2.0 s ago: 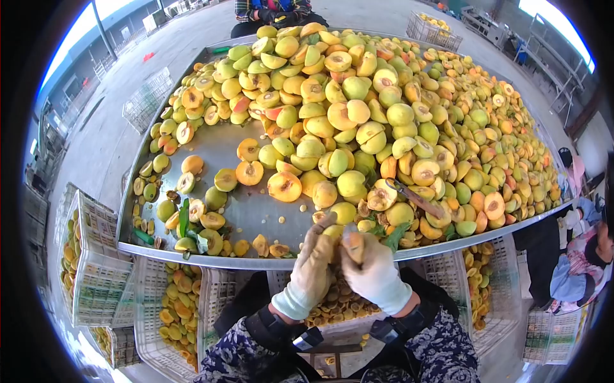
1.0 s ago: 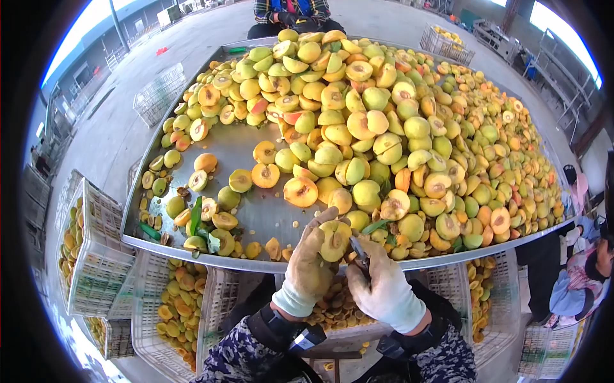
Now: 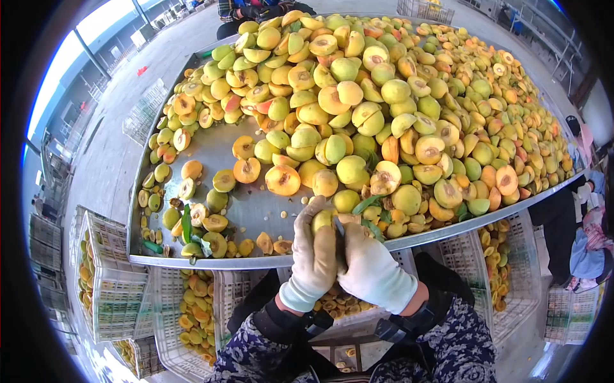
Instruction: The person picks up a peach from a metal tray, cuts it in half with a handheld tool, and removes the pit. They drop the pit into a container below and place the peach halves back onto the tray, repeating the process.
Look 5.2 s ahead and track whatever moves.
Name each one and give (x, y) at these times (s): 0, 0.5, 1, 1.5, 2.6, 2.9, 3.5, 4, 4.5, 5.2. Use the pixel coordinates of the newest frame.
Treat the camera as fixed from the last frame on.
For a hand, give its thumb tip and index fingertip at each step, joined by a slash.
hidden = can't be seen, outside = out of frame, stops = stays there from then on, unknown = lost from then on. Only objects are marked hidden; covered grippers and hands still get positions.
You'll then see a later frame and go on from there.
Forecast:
small pitting knife: (340, 237) (337, 238) (335, 239) (336, 239) (325, 268) hidden hidden hidden (336, 215) (331, 191)
yellow-green peach half: (323, 222) (327, 234) (323, 222) (315, 222) (321, 237) (320, 246) (282, 289) (251, 302) (162, 327) hidden
left hand: (324, 225)/(321, 202) (334, 221)/(340, 218) (318, 222)/(321, 204) (309, 227)/(312, 203) (311, 246)/(314, 207) (311, 250)/(313, 215) (272, 292)/(277, 272) (246, 307)/(247, 285) (163, 331)/(168, 326) (266, 236)/(255, 228)
right hand: (334, 257)/(344, 234) (339, 265)/(339, 247) (339, 260)/(344, 249) (329, 270)/(328, 266) (332, 272)/(332, 287) (340, 279)/(327, 290) (292, 324)/(292, 311) (265, 345)/(269, 339) (332, 227)/(337, 212) (349, 211)/(350, 201)

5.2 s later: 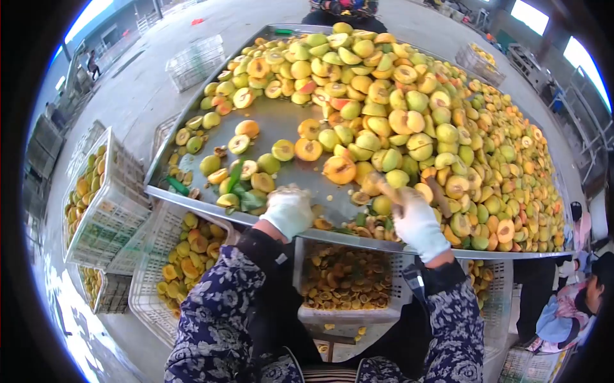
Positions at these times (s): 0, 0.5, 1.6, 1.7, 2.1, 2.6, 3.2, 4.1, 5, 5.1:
small pitting knife: (388, 191) (392, 203) (384, 233) (384, 226) (377, 228) (387, 229) (383, 236) (420, 253) (383, 277) (393, 268)
yellow peach half: (262, 182) (262, 182) (363, 216) (374, 215) (375, 215) (384, 211) (380, 215) (415, 234) hidden hidden
pale green peach half: (255, 200) (255, 200) (255, 200) (255, 200) (255, 200) (255, 200) (255, 200) (255, 200) (255, 200) (287, 190)
bunch of green leaves: (236, 182) (236, 182) (236, 182) (236, 182) (236, 182) (236, 182) (236, 182) (236, 182) (236, 182) (272, 158)
left hand: (317, 210)/(305, 200) (384, 221)/(389, 213) (366, 223)/(364, 195) (372, 225)/(371, 195) (370, 229)/(368, 198) (377, 223)/(377, 194) (375, 222)/(382, 200) (414, 235)/(413, 217) (251, 190)/(242, 177) (286, 188)/(276, 178)
right hand: (397, 209)/(399, 203) (395, 215)/(399, 213) (380, 245)/(383, 239) (381, 242)/(386, 234) (377, 246)/(386, 234) (379, 243)/(382, 239) (381, 248)/(373, 256) (433, 260)/(412, 276) (385, 287)/(390, 279) (391, 280)/(390, 269)

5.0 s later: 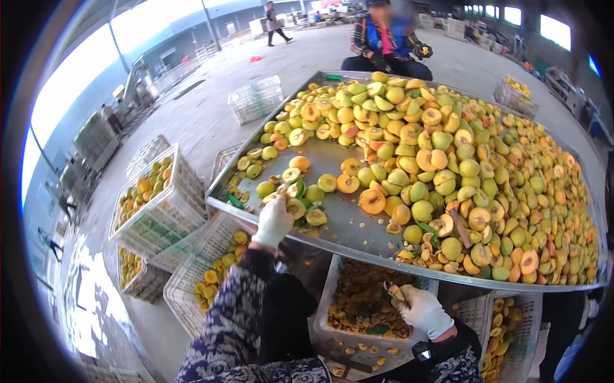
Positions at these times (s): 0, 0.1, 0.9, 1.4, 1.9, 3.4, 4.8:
small pitting knife: (395, 292) (401, 281) (401, 251) (405, 253) (403, 252) (415, 270) (401, 254)
pale green peach half: (316, 216) (324, 210) (329, 208) (329, 208) (329, 208) (383, 236) (401, 238)
bunch of green leaves: (298, 199) (316, 185) (357, 233) stops
left hand: (295, 208)/(290, 198) (321, 206)/(315, 200) (392, 247)/(396, 222) (394, 247)/(396, 224) (396, 244)/(405, 224) (380, 230)/(378, 218) (400, 240)/(403, 225)
right hand: (395, 300)/(402, 295) (397, 289)/(400, 282) (400, 261)/(406, 258) (395, 262)/(399, 259) (399, 257)/(391, 271) (413, 280)/(404, 277) (397, 267)/(399, 256)

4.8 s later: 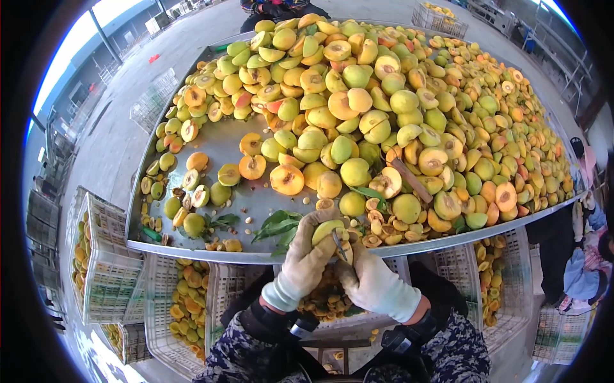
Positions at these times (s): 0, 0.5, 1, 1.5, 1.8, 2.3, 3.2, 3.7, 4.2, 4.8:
small pitting knife: (341, 248) (341, 248) (334, 247) (343, 250) (348, 256) (358, 291) (345, 266) (339, 254) (341, 250) (336, 247)
pale green peach half: (331, 237) (331, 228) (327, 231) (331, 233) (339, 237) (328, 268) hidden hidden hidden hidden
green-skinned yellow peach half: (194, 225) (194, 225) (194, 225) (194, 225) (194, 225) (194, 225) (190, 212) (308, 244) (326, 237) (325, 232)
left hand: (331, 239)/(331, 211) (323, 235)/(325, 205) (318, 235)/(321, 209) (328, 245)/(337, 220) (332, 245)/(340, 216) (300, 260)/(327, 229) (192, 222)/(183, 200) (302, 247)/(308, 212) (326, 239)/(324, 214) (319, 241)/(320, 210)
right hand: (342, 268)/(339, 252) (335, 266)/(341, 263) (331, 266)/(333, 260) (338, 271)/(340, 272) (345, 268)/(345, 280) (380, 303)/(361, 328) (359, 332)/(370, 323) (330, 275)/(330, 270) (341, 270)/(345, 254) (333, 269)/(341, 257)

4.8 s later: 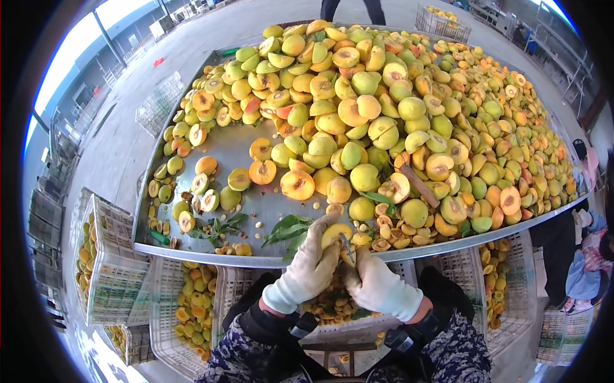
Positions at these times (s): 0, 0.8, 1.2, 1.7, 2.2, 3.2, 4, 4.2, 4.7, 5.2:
small pitting knife: (347, 251) (349, 259) (345, 267) (362, 298) (374, 322) (362, 262) (361, 254) (356, 260) (360, 265) (365, 292)
green-skinned yellow peach half: (337, 237) (338, 242) (332, 246) (200, 295) hidden hidden hidden hidden hidden hidden
small yellow peach half: (186, 221) (186, 221) (186, 221) (186, 221) (188, 217) (327, 244) (346, 246) (346, 246) (347, 248) (354, 269)
left hand: (331, 245)/(332, 215) (332, 250)/(340, 221) (333, 252)/(337, 223) (194, 293)/(190, 269) (192, 217)/(189, 207) (335, 247)/(315, 216) (347, 252)/(339, 224) (345, 251)/(341, 225) (352, 252)/(350, 228) (345, 280)/(361, 246)
right hand: (344, 272)/(352, 261) (342, 274)/(342, 283) (355, 273)/(343, 291) (369, 317)/(375, 309) (376, 329)/(384, 317) (353, 275)/(358, 267) (358, 275)/(365, 265) (355, 280)/(365, 267) (352, 287)/(353, 281) (380, 300)/(366, 318)

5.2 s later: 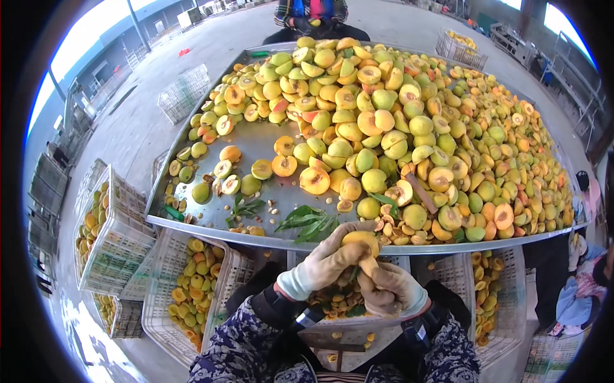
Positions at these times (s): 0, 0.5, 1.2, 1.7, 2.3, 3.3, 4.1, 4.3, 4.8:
small pitting knife: (368, 264) (368, 314) (392, 228) (370, 231) (384, 244) (371, 285) (350, 245) (355, 236) (360, 238)
large orange peach half: (315, 180) (315, 180) (364, 222) (364, 223) (372, 227) (180, 263) hidden hidden hidden
pale-fleshed green peach half: (230, 185) (230, 185) (230, 185) (230, 185) (230, 185) (230, 185) (300, 211) (342, 225) (352, 226)
left hand: (355, 246)/(368, 228) (266, 224)/(261, 202) (361, 229)/(360, 201) (356, 232)/(355, 200) (365, 228)/(365, 202) (169, 262)/(163, 243) (297, 206)/(295, 198) (342, 228)/(336, 205) (346, 236)/(349, 207)
right hand: (381, 270)/(366, 290) (366, 321)/(374, 315) (391, 243)/(383, 247) (367, 248)/(372, 246) (392, 246)/(379, 272) (370, 293)/(380, 287) (348, 256)/(340, 254) (351, 254)/(352, 245) (360, 256)/(370, 248)

